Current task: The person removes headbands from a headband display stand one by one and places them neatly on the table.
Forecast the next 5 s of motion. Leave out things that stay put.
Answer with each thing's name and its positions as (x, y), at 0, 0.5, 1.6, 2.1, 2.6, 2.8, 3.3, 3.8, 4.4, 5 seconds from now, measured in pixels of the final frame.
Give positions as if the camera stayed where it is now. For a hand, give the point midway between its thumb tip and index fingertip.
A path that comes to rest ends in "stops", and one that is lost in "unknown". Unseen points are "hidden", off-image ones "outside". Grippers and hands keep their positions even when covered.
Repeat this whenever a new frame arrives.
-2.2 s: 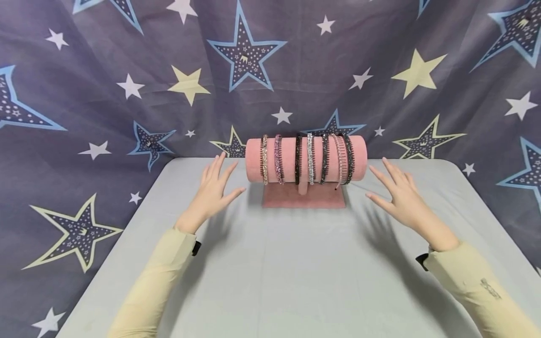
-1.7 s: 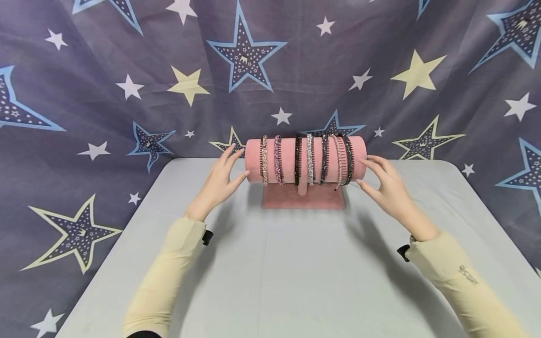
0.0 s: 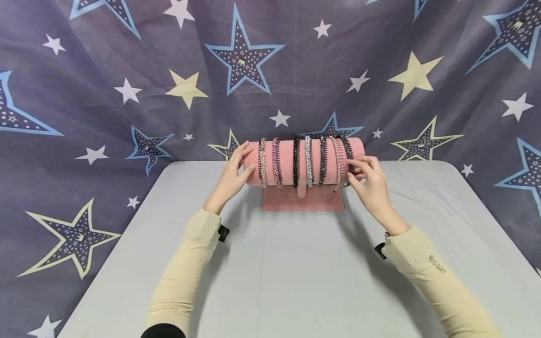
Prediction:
black beaded headband: (350, 156) (356, 154) (376, 147) (388, 147) (391, 155) (390, 159) (389, 170) (392, 176) (396, 181) (389, 181)
right hand: (344, 167) (350, 163) (374, 150) (387, 154) (399, 164) (398, 166) (401, 178) (404, 183) (406, 187) unknown

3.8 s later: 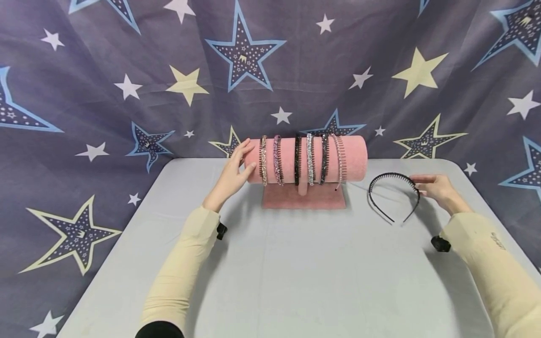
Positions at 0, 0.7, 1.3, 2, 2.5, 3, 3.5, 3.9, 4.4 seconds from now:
black beaded headband: (395, 175) (399, 179) (391, 179) (382, 180) (381, 181) stops

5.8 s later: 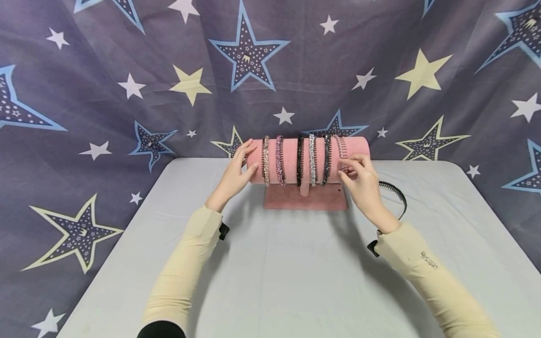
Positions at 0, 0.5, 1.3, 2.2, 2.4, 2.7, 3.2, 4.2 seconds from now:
pink rhinestone headband: (344, 156) (346, 155) (364, 150) (375, 147) (380, 147) (388, 149) (402, 149) (427, 168)
right hand: (334, 166) (338, 165) (355, 163) (371, 157) (377, 155) (388, 156) (412, 160) (442, 173)

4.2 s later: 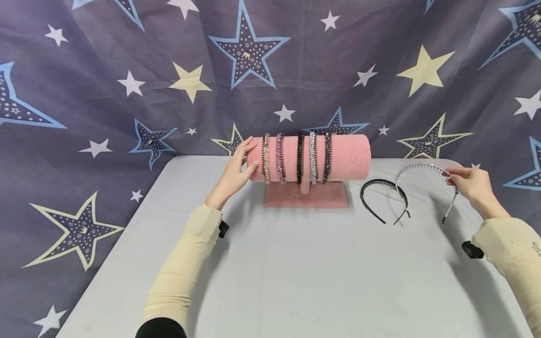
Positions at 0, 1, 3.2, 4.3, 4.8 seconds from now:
pink rhinestone headband: (429, 166) (440, 180) (436, 186) (428, 190) (428, 190)
right hand: (443, 171) (449, 187) (446, 196) (415, 167) (394, 159)

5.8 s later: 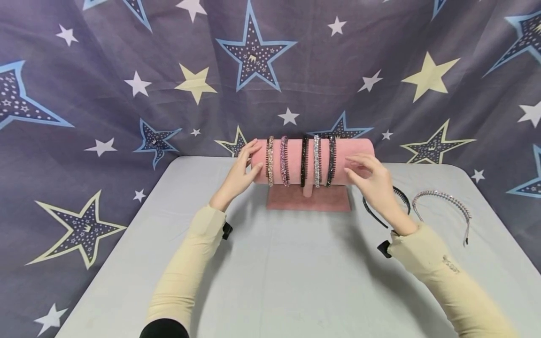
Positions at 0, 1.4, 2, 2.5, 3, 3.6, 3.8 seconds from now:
dark sparkly toothed headband: (332, 159) (332, 157) (334, 156) (340, 154) (344, 153) stops
right hand: (340, 163) (322, 166) (323, 164) (330, 163) (335, 161) stops

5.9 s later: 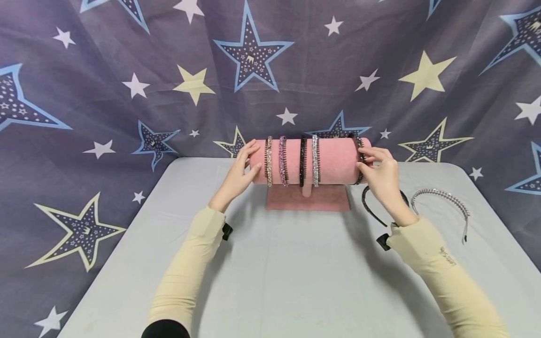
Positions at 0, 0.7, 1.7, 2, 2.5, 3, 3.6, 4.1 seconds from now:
dark sparkly toothed headband: (361, 153) (373, 151) (385, 145) (390, 145) (398, 142) (404, 145) (412, 157) (421, 177)
right hand: (353, 156) (364, 155) (378, 154) (383, 154) (393, 156) (406, 160) (420, 169) (429, 187)

